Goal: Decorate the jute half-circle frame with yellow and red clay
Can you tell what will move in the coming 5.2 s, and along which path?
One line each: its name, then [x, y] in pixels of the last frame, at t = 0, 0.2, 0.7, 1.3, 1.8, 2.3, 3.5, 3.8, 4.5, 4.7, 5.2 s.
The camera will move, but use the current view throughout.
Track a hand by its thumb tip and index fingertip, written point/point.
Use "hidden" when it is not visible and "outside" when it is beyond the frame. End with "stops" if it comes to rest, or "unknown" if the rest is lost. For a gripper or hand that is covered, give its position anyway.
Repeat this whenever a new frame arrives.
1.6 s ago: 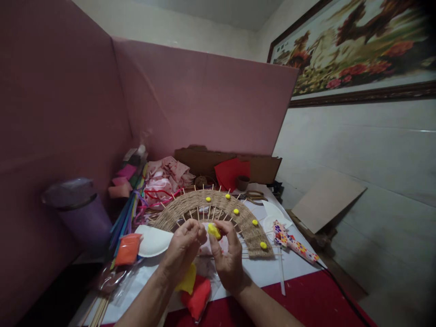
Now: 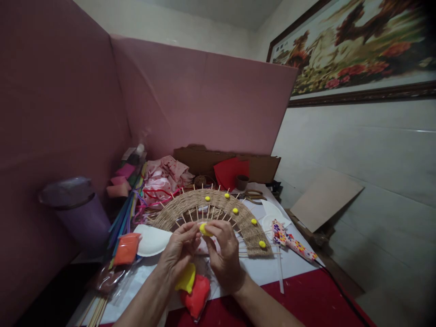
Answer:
yellow clay lump: [204, 228] [214, 226] [214, 225] [215, 224] [216, 223] [217, 223] [206, 226] [204, 229] [204, 229] [207, 227] [199, 228]
left hand: [198, 229]/[193, 224] [198, 229]/[194, 224] [199, 228]/[195, 225] [198, 230]/[196, 222] [201, 229]/[198, 223] [203, 225]/[202, 229] [207, 227]/[210, 222] [207, 228]/[207, 228] [200, 222]/[204, 224] [204, 225]/[205, 225] [205, 229]/[203, 227]
right hand: [210, 236]/[206, 230] [215, 234]/[213, 227] [216, 232]/[212, 225] [218, 232]/[215, 224] [218, 228]/[216, 221] [217, 230]/[219, 221] [213, 233]/[210, 224] [209, 233]/[205, 227] [211, 230]/[205, 228] [211, 230]/[208, 228] [207, 234]/[202, 230]

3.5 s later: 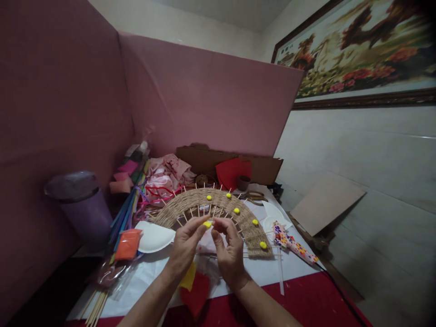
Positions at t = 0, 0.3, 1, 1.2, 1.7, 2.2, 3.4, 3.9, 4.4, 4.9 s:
yellow clay lump: [208, 224] [206, 227] [206, 227] [209, 225] [201, 226] [200, 228] [202, 232] [201, 232] [204, 232] [196, 229]
left hand: [210, 226]/[212, 220] [209, 226]/[209, 226] [203, 220]/[206, 222] [207, 223]/[207, 224] [207, 227]/[205, 225] [206, 228]/[201, 227] [203, 229]/[198, 227] [203, 221]/[200, 227] [204, 221]/[201, 229] [198, 218]/[196, 226]
right hand: [215, 231]/[213, 222] [211, 231]/[207, 225] [213, 229]/[207, 226] [213, 228]/[210, 226] [209, 232]/[204, 228] [208, 234]/[203, 229] [205, 234]/[207, 239] [214, 222]/[214, 220] [204, 234]/[204, 234] [216, 220]/[215, 220]

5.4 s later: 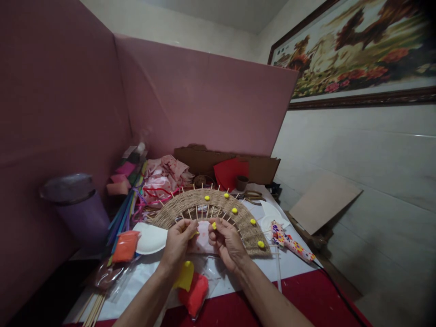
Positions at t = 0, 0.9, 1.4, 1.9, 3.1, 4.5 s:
yellow clay lump: [197, 233] [197, 234] [200, 232] [189, 228] hidden hidden
small yellow clay ball: hidden hidden hidden [210, 224] hidden [201, 223]
left hand: [200, 221]/[196, 230] [198, 219]/[201, 227] [200, 221]/[200, 226] [190, 216]/[191, 221] [197, 219]/[195, 230] [205, 225]/[206, 221]
right hand: [214, 219]/[212, 221] [205, 227]/[204, 227] [202, 234]/[196, 223] [212, 224]/[207, 219] [212, 219]/[211, 222] [199, 208]/[205, 231]

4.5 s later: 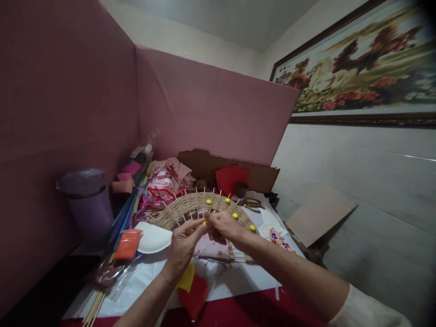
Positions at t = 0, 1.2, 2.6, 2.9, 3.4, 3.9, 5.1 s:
yellow clay lump: hidden [194, 237] [202, 250] [202, 251] [203, 251] [203, 251] [203, 246]
left hand: [209, 226]/[209, 223] [210, 227]/[204, 233] [206, 225]/[207, 240] [205, 225]/[206, 240] [205, 226]/[207, 240] [205, 226]/[207, 240] [213, 225]/[208, 233]
right hand: [205, 209]/[209, 232] [286, 250]/[286, 241] [201, 194]/[203, 194] [205, 192]/[202, 193] [204, 193]/[203, 194] [205, 192]/[203, 194] [290, 258]/[289, 243]

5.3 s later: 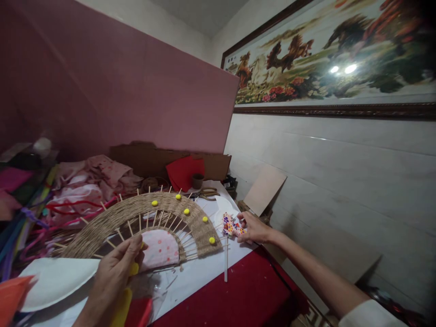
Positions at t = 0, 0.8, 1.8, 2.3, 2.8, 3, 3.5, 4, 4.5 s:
yellow clay lump: [134, 269] [134, 269] [134, 269] [133, 271] [134, 270] [133, 270] [96, 251] [51, 251] [53, 264]
floral hot glue gun: [234, 226] [236, 225] [246, 214] [249, 206] [246, 206] [245, 206] [181, 219] [136, 210] [132, 218]
left hand: [147, 238]/[147, 247] [145, 240]/[146, 248] [146, 241]/[146, 249] [145, 239]/[148, 249] [143, 239]/[146, 249] [140, 240]/[145, 251] [105, 222]/[105, 233] [72, 225]/[78, 234] [70, 237]/[79, 243]
right hand: [238, 241]/[237, 219] [242, 236]/[239, 226] [247, 215]/[244, 220] [245, 212]/[243, 214] unknown

